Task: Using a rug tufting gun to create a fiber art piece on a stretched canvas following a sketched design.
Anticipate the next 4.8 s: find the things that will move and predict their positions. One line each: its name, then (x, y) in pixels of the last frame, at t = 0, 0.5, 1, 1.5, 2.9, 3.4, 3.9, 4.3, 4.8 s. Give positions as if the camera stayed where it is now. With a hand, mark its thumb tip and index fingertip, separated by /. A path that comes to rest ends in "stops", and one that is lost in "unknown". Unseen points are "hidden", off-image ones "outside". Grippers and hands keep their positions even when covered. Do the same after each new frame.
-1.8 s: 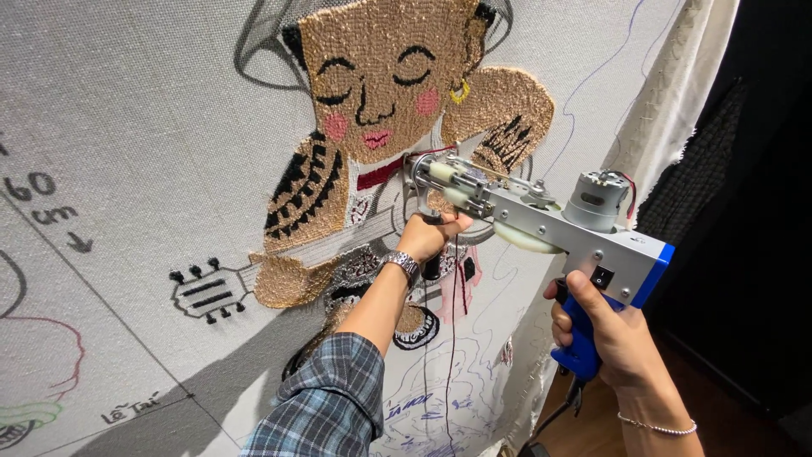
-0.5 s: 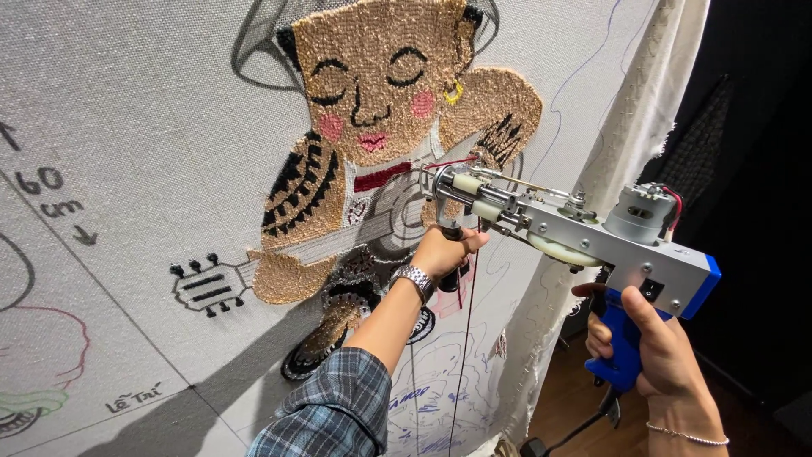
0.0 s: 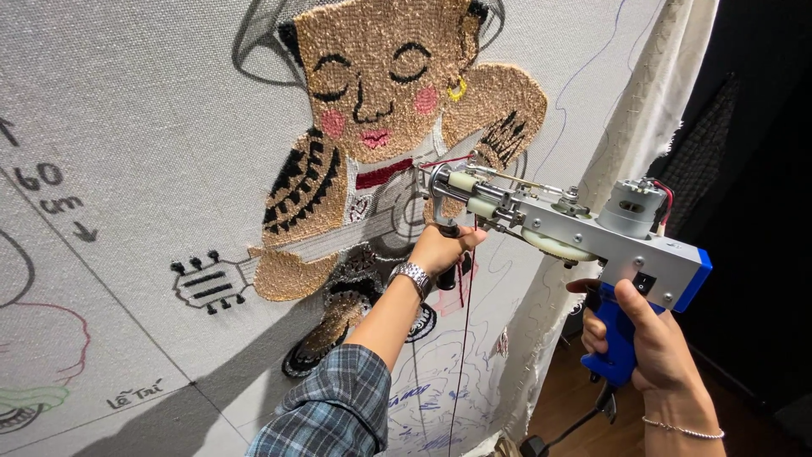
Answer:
silver and blue tufting gun: (599, 245) (580, 238) (565, 235) (569, 235) (621, 257) (612, 249) (600, 244) (568, 240) (567, 240)
left hand: (483, 236)/(474, 242) (473, 225)/(464, 233) (469, 218)/(459, 228) (468, 217)/(457, 223) (484, 249)/(482, 250) (478, 251)/(473, 254) (482, 245)/(474, 247) (465, 227)/(456, 230) (463, 222)/(456, 225)
right hand: (624, 282)/(587, 295) (588, 269)/(563, 281) (568, 268)/(549, 284) (573, 268)/(551, 289) (650, 298)/(607, 296) (636, 290)/(594, 291) (626, 281)/(581, 287) (571, 273)/(546, 281) (567, 274)/(547, 294)

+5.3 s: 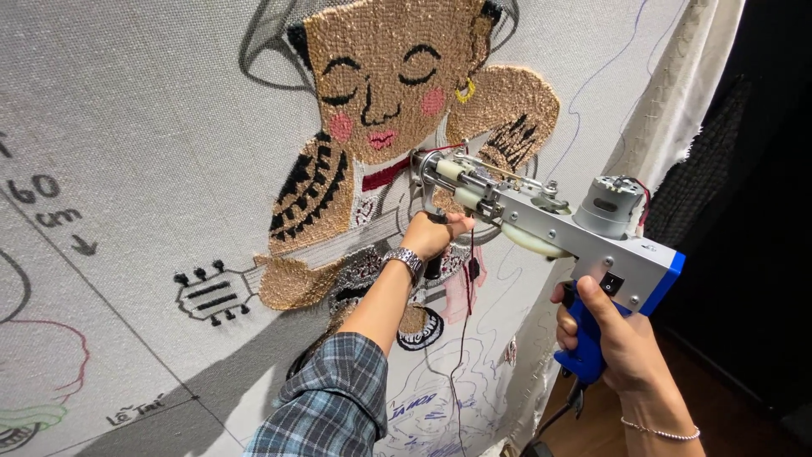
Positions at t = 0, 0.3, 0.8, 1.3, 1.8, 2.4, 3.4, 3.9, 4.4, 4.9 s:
silver and blue tufting gun: (581, 245) (588, 244) (633, 258) (619, 259) (613, 257) (573, 244) (582, 241) (616, 247) (661, 254) (665, 253)
left hand: (472, 225)/(465, 222) (479, 224)/(469, 222) (497, 234)/(488, 240) (499, 250)/(492, 251) (497, 250)/(489, 250) (472, 227)/(463, 222) (474, 221)/(461, 212) (487, 230)/(489, 231) (471, 195)/(477, 197) (423, 164)/(425, 168)
right hand: (584, 279)/(556, 298) (595, 277)/(558, 283) (657, 301)/(616, 290) (643, 302)/(602, 301) (639, 297)/(597, 298) (576, 279)/(551, 288) (586, 274)/(557, 293) (642, 287)/(594, 285) (688, 298)/(625, 293) (693, 296)/(629, 294)

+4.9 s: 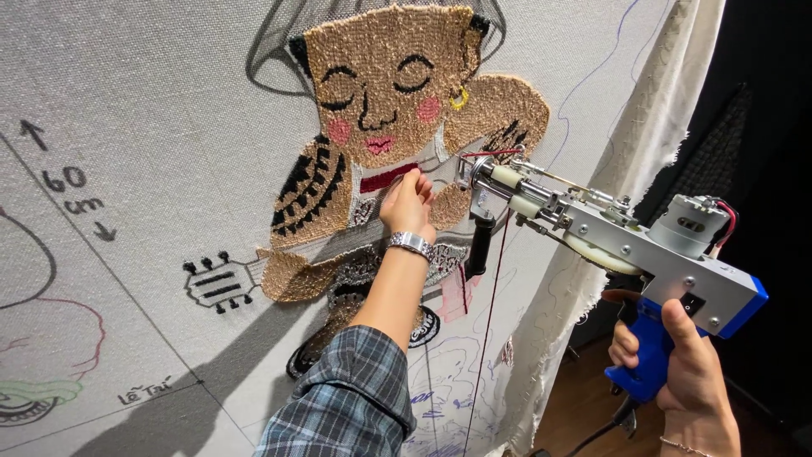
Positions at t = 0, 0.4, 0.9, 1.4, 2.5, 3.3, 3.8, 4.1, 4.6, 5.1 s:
silver and blue tufting gun: (648, 260) (648, 261) (643, 263) (644, 263) (605, 262) (598, 260) (583, 249) (566, 245) stops
left hand: (414, 170)/(416, 174) (430, 198)/(431, 198) (415, 172)/(420, 176) (434, 199)/(433, 197) (481, 251)/(480, 255) (479, 253)/(476, 253) (475, 243)/(470, 243) (467, 233)/(459, 235) stops
right hand: (674, 303)/(615, 300) (674, 303)/(620, 302) (671, 306)/(611, 303) (672, 306)/(610, 305) (631, 304)/(585, 307) (627, 299)/(585, 296) (603, 286)/(563, 297) (575, 280)/(545, 292) (574, 283)/(547, 296) (566, 284)/(544, 300)

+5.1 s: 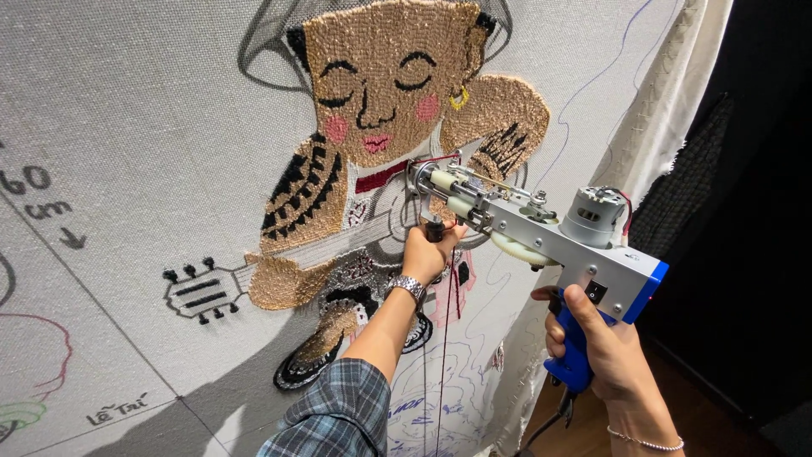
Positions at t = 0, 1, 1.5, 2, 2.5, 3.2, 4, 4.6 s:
silver and blue tufting gun: (565, 250) (577, 252) (613, 258) (616, 264) (608, 263) (590, 253) (568, 248) (574, 249)
left hand: (464, 228)/(458, 233) (468, 230)/(457, 218) (484, 232)/(485, 240) (491, 242)/(485, 249) (486, 243)/(482, 249) (475, 233)/(472, 240) (464, 224)/(458, 220) (466, 224)/(462, 221)
right hand: (570, 286)/(546, 301) (587, 288)/(550, 299) (640, 300)/(599, 291) (642, 307)/(596, 306) (634, 306)/(596, 299) (612, 291)/(566, 297) (574, 284)/(549, 302) (578, 286)/(556, 304)

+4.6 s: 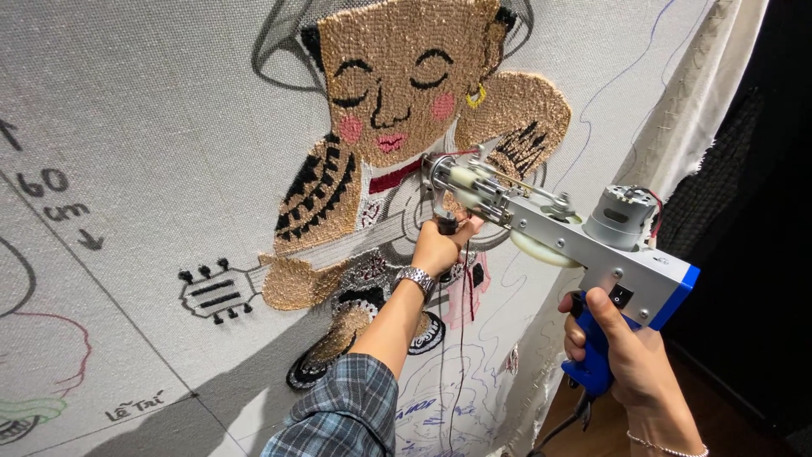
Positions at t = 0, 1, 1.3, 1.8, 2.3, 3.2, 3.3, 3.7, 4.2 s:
silver and blue tufting gun: (587, 251) (639, 262) (645, 266) (629, 268) (620, 265) (590, 249) (591, 249) (598, 253) (611, 255)
left hand: (477, 224)/(472, 221) (502, 235)/(501, 237) (507, 241)/(502, 247) (504, 250)/(500, 252) (500, 249)/(496, 248) (482, 229)/(473, 226) (483, 228)/(475, 225) (484, 227)/(477, 222) (492, 233)/(486, 230)
right hand: (591, 290)/(568, 307) (661, 307)/(611, 306) (670, 313)/(617, 311) (654, 314)/(622, 303) (645, 307)/(604, 298) (601, 286)/(573, 302) (601, 286)/(572, 305) (605, 287)/(572, 309) (633, 295)/(583, 300)

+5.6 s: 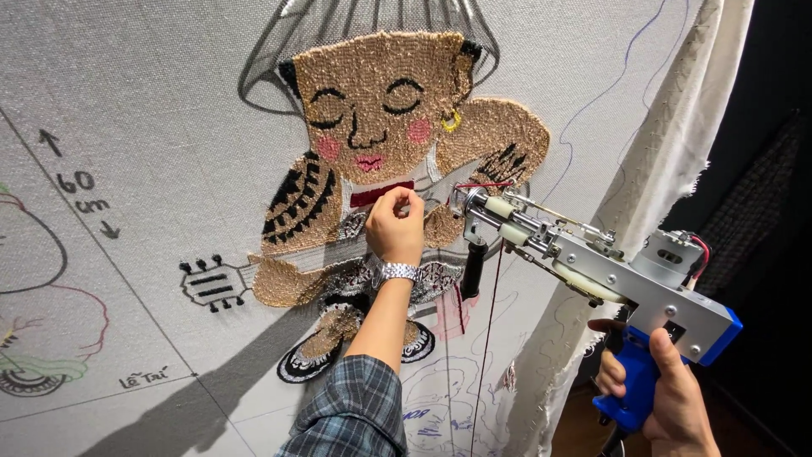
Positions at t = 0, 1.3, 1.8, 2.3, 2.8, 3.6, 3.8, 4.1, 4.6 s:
silver and blue tufting gun: (632, 287) (592, 276) (587, 276) (589, 276) (583, 272) (580, 267) (590, 273) (595, 275) (589, 272)
left hand: (413, 195)/(410, 197) (474, 261)/(474, 265) (472, 263)/(469, 267) (472, 260)/(470, 264) (470, 260)/(467, 264) (471, 255)/(467, 258) (476, 259)/(470, 261) stops
right hand: (662, 329)/(599, 329) (615, 314)/(565, 319) (607, 312)/(557, 318) (612, 312)/(559, 318) (605, 309)/(555, 315) (596, 303)/(556, 310) (609, 309)/(565, 315) (618, 311)/(572, 319) (610, 307)/(563, 315)

